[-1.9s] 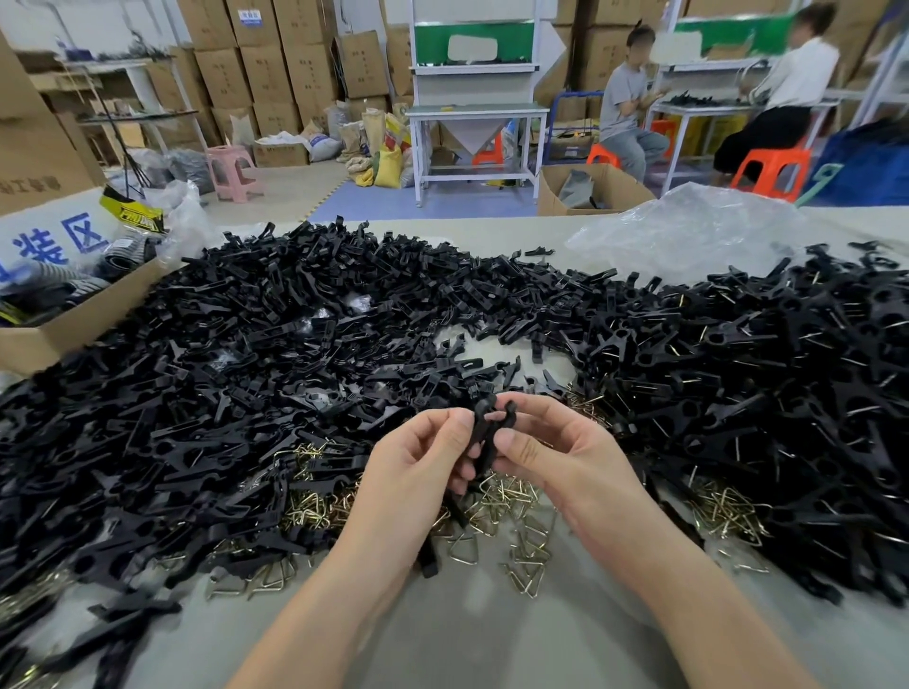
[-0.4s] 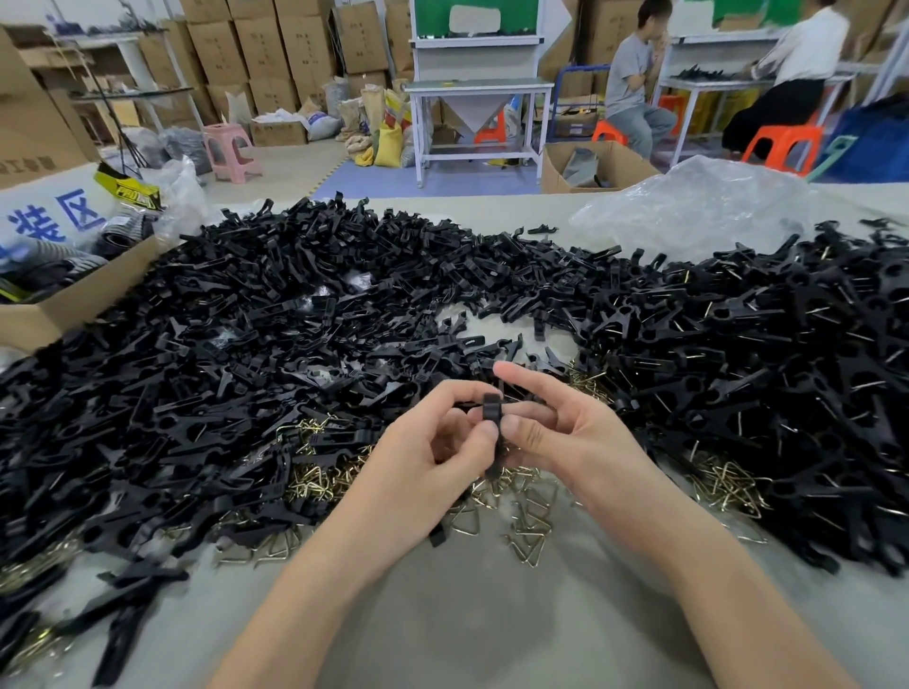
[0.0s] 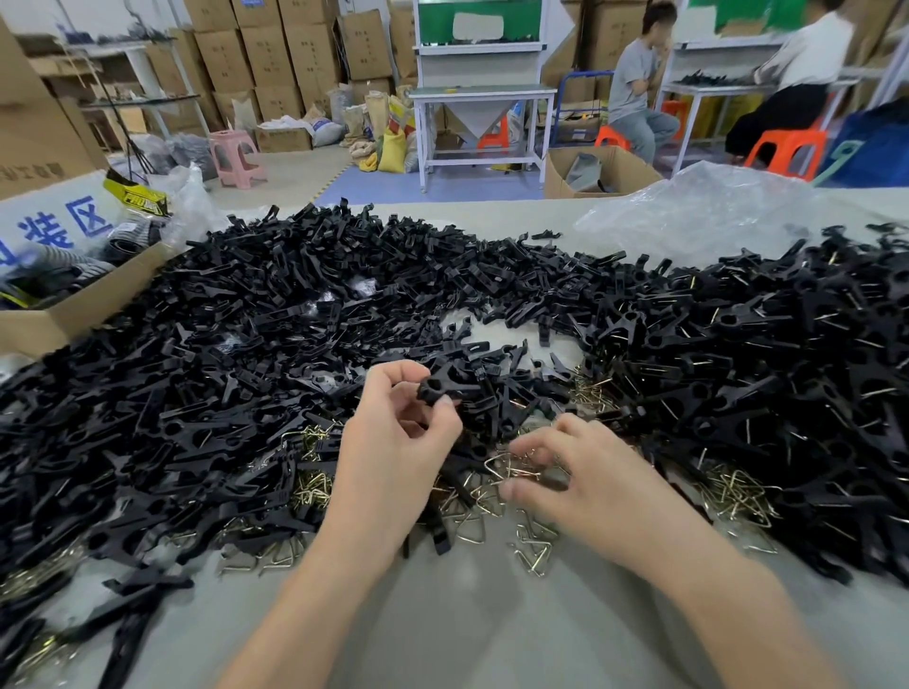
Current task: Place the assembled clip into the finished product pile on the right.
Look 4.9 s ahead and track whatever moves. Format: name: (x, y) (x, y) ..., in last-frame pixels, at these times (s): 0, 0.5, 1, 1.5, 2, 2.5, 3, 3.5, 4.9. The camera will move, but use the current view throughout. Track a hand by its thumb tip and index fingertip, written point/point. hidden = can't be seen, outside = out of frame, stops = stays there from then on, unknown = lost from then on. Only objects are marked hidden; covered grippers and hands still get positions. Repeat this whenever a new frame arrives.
black plastic clip: (452, 386) (455, 389) (460, 391) (466, 394) (471, 395) (469, 398) (491, 401) (513, 415) (514, 419)
brass wire spring: hidden (506, 447) (522, 437) (525, 437) (529, 436) (534, 435) (560, 404) (547, 411) (544, 414)
left hand: (449, 399)/(434, 382) (457, 401)/(438, 381) (461, 406)/(445, 383) (466, 413)/(450, 386) (468, 416)/(453, 389) (472, 418)/(457, 388) (488, 426)/(478, 394) (509, 436)/(507, 412) (513, 439)/(507, 417)
right hand: (498, 481)/(502, 451) (515, 448)/(497, 437) (530, 440)/(498, 416) (557, 444)/(500, 404) (528, 424)/(517, 367) (534, 423)/(524, 376) (572, 396)/(561, 357) (564, 396)/(550, 355) (557, 395)/(550, 355)

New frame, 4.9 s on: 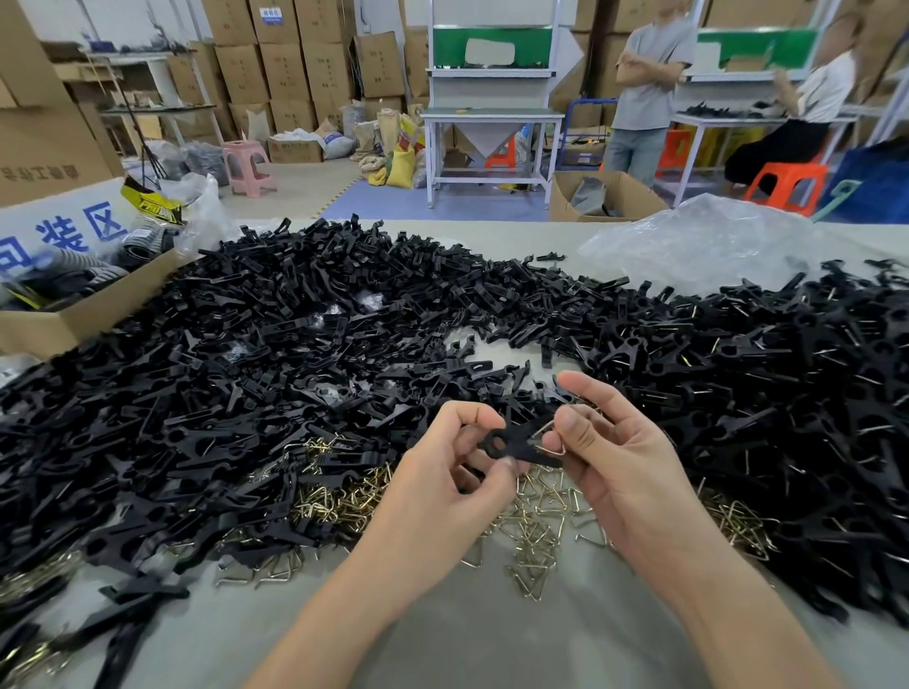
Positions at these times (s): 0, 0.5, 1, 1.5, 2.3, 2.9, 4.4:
left hand: (515, 461)/(510, 439) (510, 453)/(505, 425) (509, 452)/(503, 430) (512, 451)/(506, 428) (507, 455)/(502, 423) (506, 453)/(505, 421) (497, 453)/(499, 423)
right hand: (560, 419)/(554, 380) (566, 416)/(557, 382) (552, 417)/(551, 390) (561, 412)/(561, 392) (569, 438)/(552, 399) (581, 435)/(559, 397) (544, 437)/(525, 395)

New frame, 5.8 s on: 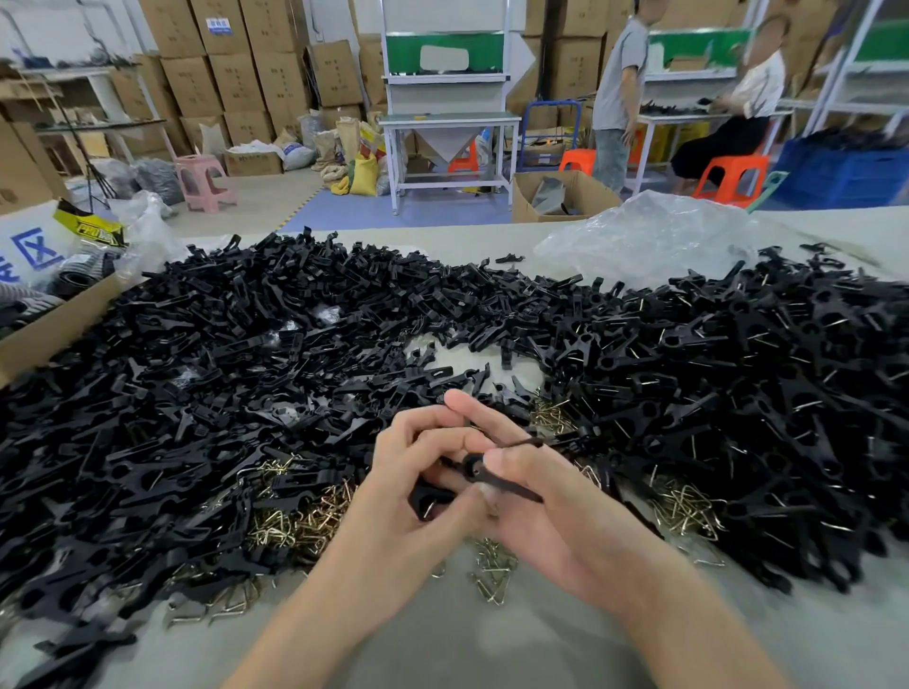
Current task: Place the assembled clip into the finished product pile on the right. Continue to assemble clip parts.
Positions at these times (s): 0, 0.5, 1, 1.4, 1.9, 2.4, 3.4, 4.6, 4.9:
black plastic clip: (490, 470) (484, 503) (474, 496) (468, 485) (681, 256) hidden hidden hidden hidden
black plastic clip half: hidden hidden hidden hidden hidden hidden (376, 448) (377, 400) (381, 404)
left hand: (494, 494)/(498, 454) (480, 495)/(509, 464) (478, 527)/(510, 481) (483, 505)/(496, 464) (448, 458)/(445, 405) (404, 488)/(380, 455) (398, 444)/(387, 435) (376, 408)/(400, 401) (378, 413)/(408, 394)
right hand: (482, 455)/(440, 395) (450, 491)/(415, 457) (438, 508)/(423, 506) (436, 473)/(414, 475) (696, 266)/(614, 272) (446, 459)/(443, 409) (513, 412)/(490, 385) (488, 437)/(480, 400) (488, 427)/(484, 408)

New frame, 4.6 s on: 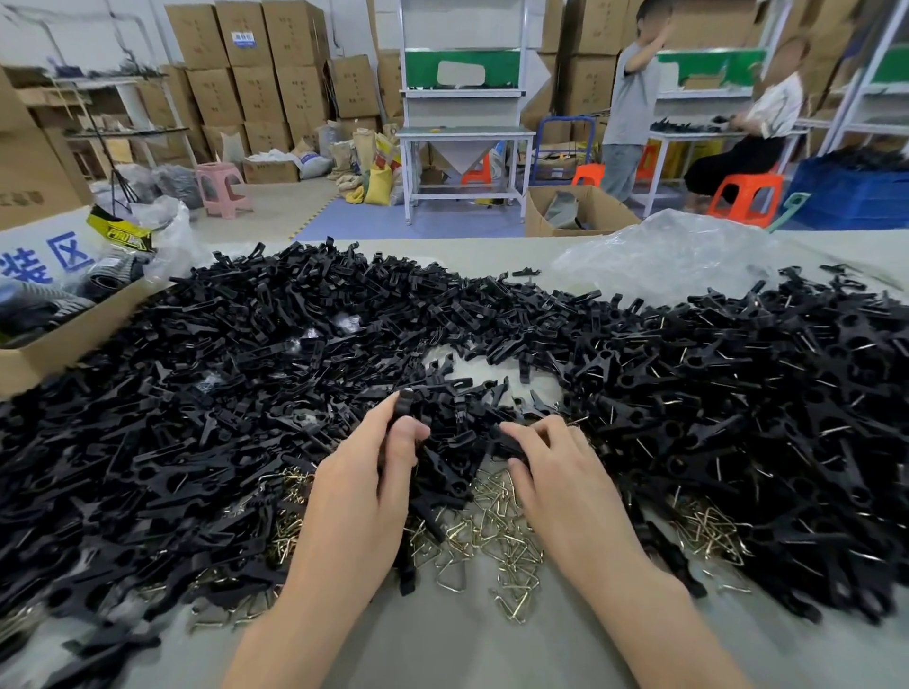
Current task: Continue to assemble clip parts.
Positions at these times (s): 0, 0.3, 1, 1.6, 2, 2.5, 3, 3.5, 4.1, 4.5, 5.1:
black plastic clip half: (508, 443) (517, 439) (474, 451) (474, 451) (476, 455) (536, 419) (540, 421) (496, 431) (492, 432) (485, 435) (576, 387)
black plastic clip half: (405, 412) (409, 416) (457, 437) (461, 440) (468, 450) hidden hidden hidden hidden hidden hidden
brass wire spring: hidden hidden hidden hidden hidden hidden hidden (455, 431) (458, 438) (447, 435) (489, 445)
left hand: (404, 420)/(425, 413) (406, 425)/(435, 406) (448, 442)/(458, 417) (447, 440)/(463, 412) (457, 445)/(469, 440) (493, 494)/(488, 482) (491, 498)/(492, 503) (442, 432)/(457, 442) (433, 435)/(458, 429) (439, 429)/(448, 438) (485, 437)/(493, 449)
right hand: (509, 451)/(501, 413) (510, 442)/(506, 422) (479, 447)/(458, 427) (481, 451)/(458, 430) (474, 455)/(466, 410) (544, 417)/(543, 397) (547, 414)/(550, 396) (507, 434)/(499, 402) (502, 436)/(496, 405) (487, 447)/(488, 412) (586, 404)/(593, 372)

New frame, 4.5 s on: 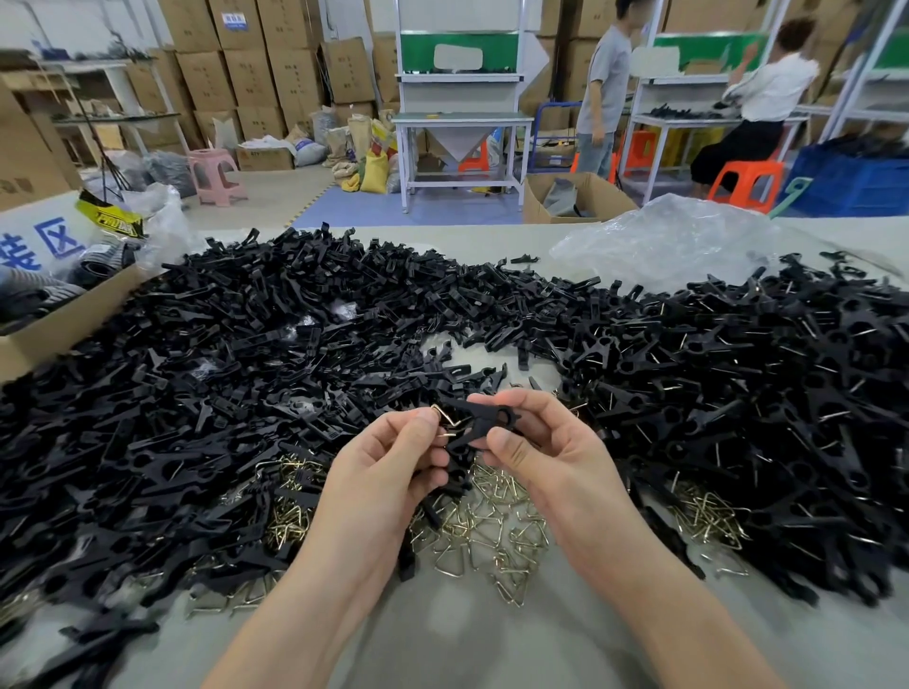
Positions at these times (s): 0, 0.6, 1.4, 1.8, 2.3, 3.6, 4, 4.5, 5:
black plastic clip half: (483, 420) (575, 372) (579, 372) (577, 372) (543, 387) (500, 437) (467, 478) (455, 459) (470, 444)
brass wire spring: (445, 420) (487, 431) hidden hidden hidden hidden hidden hidden hidden
left hand: (436, 415)/(445, 424) (483, 423)/(491, 434) (542, 525)/(520, 506) (512, 460)/(509, 477) (484, 448)/(497, 443) (501, 442)/(523, 451) (506, 440)/(517, 484) (480, 438)/(478, 497) (488, 420)/(499, 457)
right hand: (485, 432)/(486, 397) (585, 389)/(592, 357) (577, 389)/(591, 361) (586, 389)/(587, 358) (554, 407)/(552, 374) (520, 443)/(497, 410) (482, 465)/(449, 435) (460, 487)/(434, 430) (464, 460)/(448, 448)

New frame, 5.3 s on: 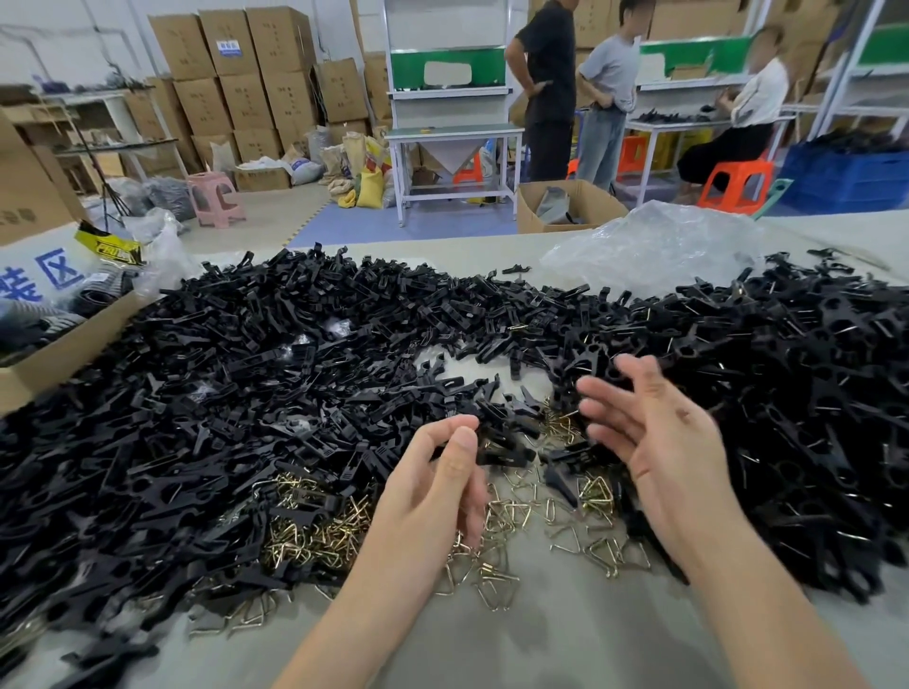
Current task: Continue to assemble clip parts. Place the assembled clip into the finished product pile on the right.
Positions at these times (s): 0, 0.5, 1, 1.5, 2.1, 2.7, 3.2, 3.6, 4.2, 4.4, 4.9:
black plastic clip half: hidden hidden hidden hidden (565, 406) (559, 408) (519, 422) (501, 433) stops
black plastic clip half: hidden hidden hidden hidden hidden hidden (459, 424) (479, 438) (476, 443) (484, 446) (474, 431)
left hand: (475, 437)/(491, 424) (462, 417)/(417, 372) (452, 404)/(442, 373) (431, 374)/(393, 396) (486, 442)/(481, 402) (491, 458)/(486, 442) (460, 436)/(464, 391) (471, 456)/(487, 403) (458, 450)/(485, 401) (478, 460)/(499, 400) (469, 450)/(469, 427)
right hand: (647, 363)/(612, 357) (538, 412)/(510, 409) (537, 416)/(510, 411) (525, 423)/(502, 407) (563, 394)/(542, 403) (555, 409)/(555, 394) (518, 431)/(506, 409) (497, 444)/(485, 416) (490, 451)/(477, 425) (493, 442)/(482, 419) (502, 444)/(483, 424)

